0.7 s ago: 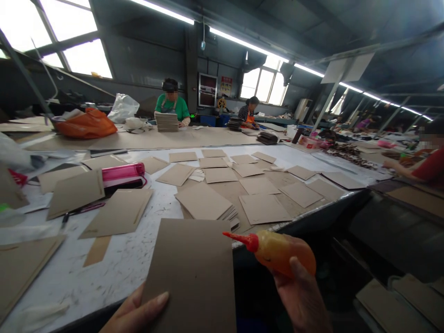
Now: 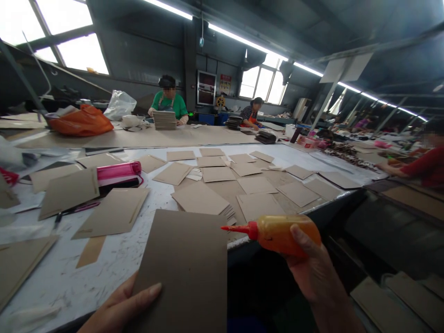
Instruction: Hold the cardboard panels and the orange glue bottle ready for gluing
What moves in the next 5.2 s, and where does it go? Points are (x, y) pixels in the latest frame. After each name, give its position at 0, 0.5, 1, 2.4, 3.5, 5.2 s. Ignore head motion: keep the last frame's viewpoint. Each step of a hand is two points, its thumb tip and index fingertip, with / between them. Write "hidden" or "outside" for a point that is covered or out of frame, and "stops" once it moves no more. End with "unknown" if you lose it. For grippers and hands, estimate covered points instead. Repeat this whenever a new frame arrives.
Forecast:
orange glue bottle with red nozzle: (283, 235) (276, 240) (285, 237) (278, 231) (280, 262) (250, 219)
brown cardboard panel: hidden hidden (188, 276) (193, 265) (184, 244) (187, 217)
right hand: (291, 226)/(290, 217) (290, 239)/(278, 230) (287, 238)/(293, 222) (278, 231)/(291, 216) (282, 263)/(291, 240) (254, 213)/(249, 201)

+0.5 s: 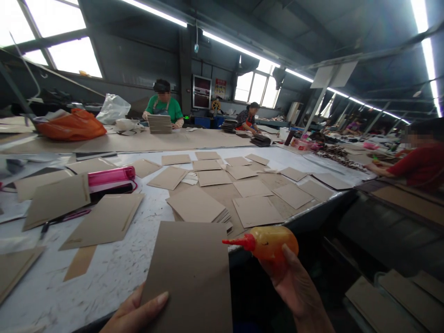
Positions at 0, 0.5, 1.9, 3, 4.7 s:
orange glue bottle with red nozzle: (271, 243) (279, 241) (273, 234) (275, 266) (244, 224)
brown cardboard panel: hidden (183, 284) (188, 272) (178, 250) (182, 223)
right hand: (284, 242)/(272, 233) (281, 241)/(286, 225) (272, 235)/(284, 219) (276, 267)/(285, 243) (247, 217)/(243, 205)

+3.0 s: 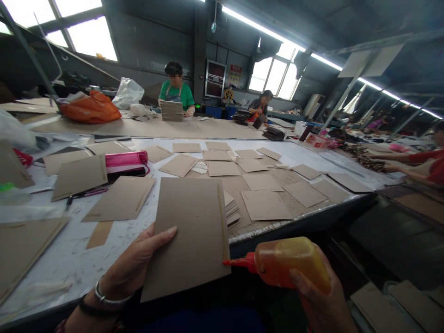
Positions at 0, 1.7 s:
orange glue bottle with red nozzle: (288, 263) (259, 217)
brown cardboard panel: (189, 235) (193, 209)
left hand: (182, 229)/(182, 217) (202, 225)/(190, 211)
right hand: (291, 264)/(300, 241) (265, 210)/(258, 198)

